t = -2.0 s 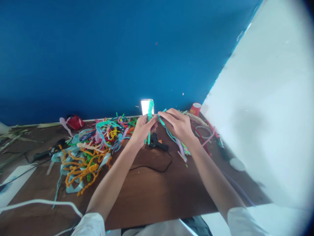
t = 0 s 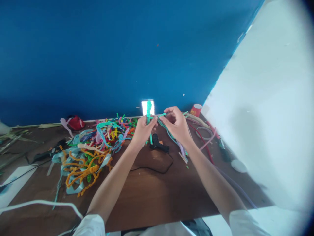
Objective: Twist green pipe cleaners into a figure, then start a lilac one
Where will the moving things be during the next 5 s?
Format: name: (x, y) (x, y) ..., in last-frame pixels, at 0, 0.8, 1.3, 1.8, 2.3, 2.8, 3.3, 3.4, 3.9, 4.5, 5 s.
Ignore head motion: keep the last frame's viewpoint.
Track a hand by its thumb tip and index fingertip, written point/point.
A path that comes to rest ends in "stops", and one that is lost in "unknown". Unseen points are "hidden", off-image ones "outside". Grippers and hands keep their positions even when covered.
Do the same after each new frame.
green pipe cleaner figure: (149, 116) (162, 119) (148, 117) (150, 118) (162, 118) (147, 117) (149, 117) (150, 117) (155, 124) (147, 117) (148, 118)
left hand: (158, 117)/(157, 122) (164, 123)/(162, 127) (157, 118)/(156, 124) (161, 119)/(156, 126) (159, 122)/(158, 122) (157, 118)/(156, 120) (159, 121)/(157, 124) (160, 121)/(157, 124) (159, 125)/(158, 127) (160, 118)/(156, 123) (161, 118)/(158, 123)
right hand: (161, 118)/(163, 114) (165, 115)/(172, 124) (162, 119)/(160, 119) (165, 123)/(160, 121) (161, 119)/(164, 123) (161, 122)/(159, 115) (163, 122)/(159, 123) (164, 123)/(161, 124) (163, 121)/(167, 128) (163, 118)/(163, 117) (162, 122)/(164, 127)

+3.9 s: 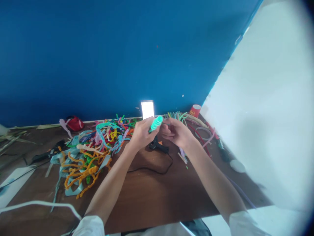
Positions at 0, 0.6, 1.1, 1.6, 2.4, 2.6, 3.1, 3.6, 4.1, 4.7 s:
green pipe cleaner figure: (155, 125) (148, 117) (148, 118) (155, 122) (149, 119) (151, 119) (150, 118) (146, 118) (149, 119) (158, 128)
left hand: (159, 125)/(158, 127) (160, 118)/(156, 123) (161, 119)/(158, 123) (160, 124)/(161, 125) (161, 120)/(159, 124) (162, 122)/(161, 124) (162, 122)/(161, 122) (161, 118)/(157, 123) (164, 121)/(160, 125) (162, 126)/(162, 126)
right hand: (163, 121)/(167, 129) (163, 119)/(163, 118) (163, 122)/(164, 127) (163, 119)/(165, 127) (166, 123)/(163, 123) (165, 122)/(168, 127) (163, 119)/(166, 125) (163, 124)/(159, 119) (167, 124)/(161, 122) (164, 121)/(167, 126)

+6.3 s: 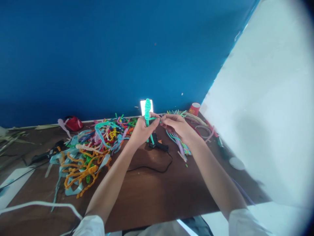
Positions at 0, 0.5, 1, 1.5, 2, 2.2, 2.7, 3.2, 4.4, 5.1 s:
green pipe cleaner figure: (147, 117) (145, 117) (154, 126) (145, 117) (152, 122) (163, 136) (145, 117) (161, 132) (150, 120) (145, 118)
left hand: (160, 119)/(160, 120) (159, 118)/(157, 123) (159, 123)/(160, 123) (161, 118)/(157, 123) (159, 122)/(160, 122) (159, 128)/(161, 130) (159, 116)/(157, 121) (160, 127)/(161, 127) (161, 121)/(161, 123) (162, 118)/(157, 123)
right hand: (161, 119)/(163, 125) (161, 120)/(161, 123) (161, 118)/(166, 125) (164, 118)/(161, 119) (163, 120)/(166, 125) (163, 122)/(168, 126) (162, 119)/(160, 119) (162, 122)/(168, 126) (164, 119)/(168, 125) (164, 120)/(160, 121)

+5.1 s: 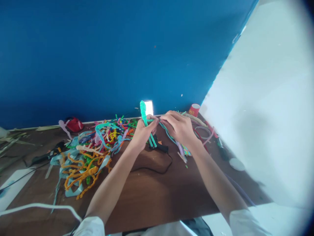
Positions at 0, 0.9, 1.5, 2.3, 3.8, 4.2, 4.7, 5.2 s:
green pipe cleaner figure: (145, 119) (151, 120) (157, 116) (155, 116) (158, 121) (160, 126) (159, 119) (164, 113)
left hand: (161, 119)/(157, 124) (161, 120)/(160, 119) (157, 116)/(157, 122) (160, 119)/(158, 117) (161, 123)/(158, 121) (163, 121)/(162, 137) (162, 121)/(159, 123) (165, 119)/(165, 117)
right hand: (164, 121)/(160, 122) (165, 121)/(165, 125) (166, 124)/(161, 121) (166, 119)/(161, 113) (164, 119)/(164, 124) (163, 122)/(163, 125) (163, 122)/(163, 125) (164, 116)/(169, 122)

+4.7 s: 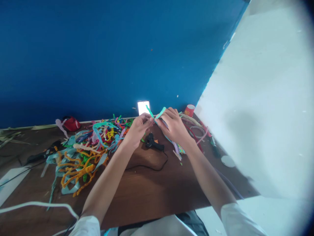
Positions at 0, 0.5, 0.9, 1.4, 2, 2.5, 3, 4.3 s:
green pipe cleaner figure: (155, 117) (159, 112) (156, 116) (155, 117) (160, 115) (155, 114) (160, 116) (153, 112)
left hand: (157, 118)/(154, 121) (159, 117)/(160, 116) (159, 118)/(155, 124) (158, 119)/(155, 123) (156, 117)/(158, 118) (157, 116)/(155, 121) (158, 120)/(158, 123) (157, 113)/(158, 117)
right hand: (158, 120)/(158, 123) (159, 114)/(164, 120) (165, 116)/(163, 113) (161, 120)/(156, 120) (159, 113)/(163, 122) (162, 120)/(157, 115) (159, 117)/(162, 123) (160, 113)/(163, 121)

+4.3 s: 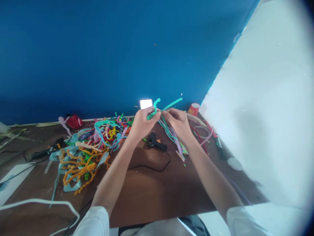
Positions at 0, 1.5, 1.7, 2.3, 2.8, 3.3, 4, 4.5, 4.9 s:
green pipe cleaner figure: (156, 111) (159, 111) (158, 111) (155, 113) (164, 116) (153, 113) (155, 114) (152, 114) (152, 114)
right hand: (164, 111)/(166, 120) (169, 114)/(175, 115) (167, 116)/(163, 112) (167, 117)/(161, 113) (164, 112)/(170, 121) (168, 114)/(167, 113) (163, 117)/(168, 126) (163, 115)/(165, 116) (166, 120)/(161, 117)

